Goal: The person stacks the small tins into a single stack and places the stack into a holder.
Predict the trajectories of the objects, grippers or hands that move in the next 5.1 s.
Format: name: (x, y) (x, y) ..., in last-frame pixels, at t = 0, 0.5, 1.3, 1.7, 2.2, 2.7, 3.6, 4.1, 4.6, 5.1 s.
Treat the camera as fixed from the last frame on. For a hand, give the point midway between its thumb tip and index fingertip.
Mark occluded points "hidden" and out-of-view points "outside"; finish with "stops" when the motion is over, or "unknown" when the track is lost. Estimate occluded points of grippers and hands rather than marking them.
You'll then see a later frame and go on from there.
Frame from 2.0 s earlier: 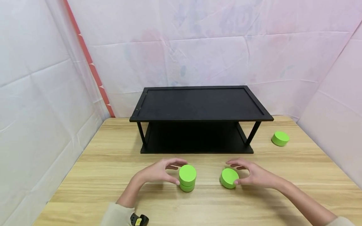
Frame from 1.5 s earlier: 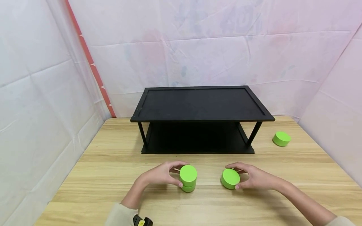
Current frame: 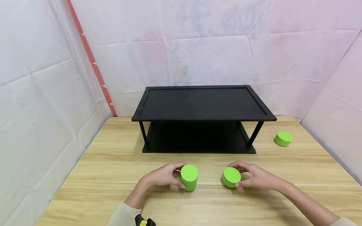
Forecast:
small round green tin: (231, 177) (232, 176) (231, 173) (229, 172) (227, 171) (226, 168) (221, 166) (218, 165) (215, 165) (212, 165)
right hand: (236, 178) (237, 178) (236, 174) (235, 173) (232, 171) (231, 168) (225, 167) (222, 166) (219, 166) (216, 166)

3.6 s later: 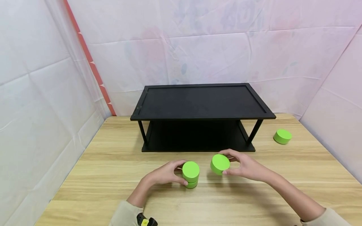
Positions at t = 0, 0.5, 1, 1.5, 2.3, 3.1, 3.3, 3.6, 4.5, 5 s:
small round green tin: (220, 164) (218, 164) (214, 164) (211, 164) (207, 163) (202, 164) (200, 164) (198, 164) (193, 166) (192, 165)
right hand: (224, 165) (222, 164) (218, 164) (215, 165) (211, 164) (206, 165) (204, 165) unknown

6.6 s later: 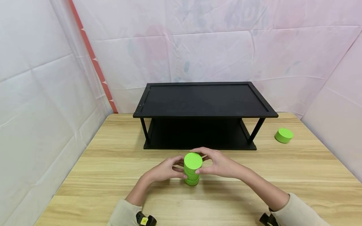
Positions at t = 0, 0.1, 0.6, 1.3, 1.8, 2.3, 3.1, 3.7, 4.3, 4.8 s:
right hand: (196, 164) (196, 165) (202, 160) (235, 148) (256, 143) (268, 138) (289, 125) (298, 123) (297, 129) (294, 132)

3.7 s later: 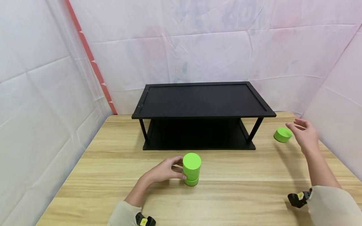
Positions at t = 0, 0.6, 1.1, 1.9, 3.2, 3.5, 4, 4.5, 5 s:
right hand: (296, 122) (296, 128) (293, 131) stops

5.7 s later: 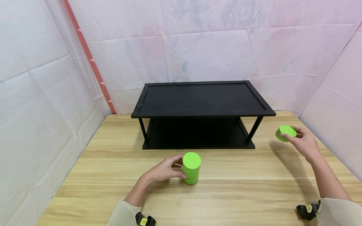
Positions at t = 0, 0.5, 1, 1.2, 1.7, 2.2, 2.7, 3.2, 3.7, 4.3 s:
small round green tin: (286, 133) (286, 133) (285, 134) (285, 134) (283, 134) (280, 136) (276, 137) (271, 138) (267, 138) (262, 137)
right hand: (293, 131) (292, 131) (292, 132) (291, 132) (290, 132) (287, 134) (283, 136) (279, 136) (274, 136) (268, 136)

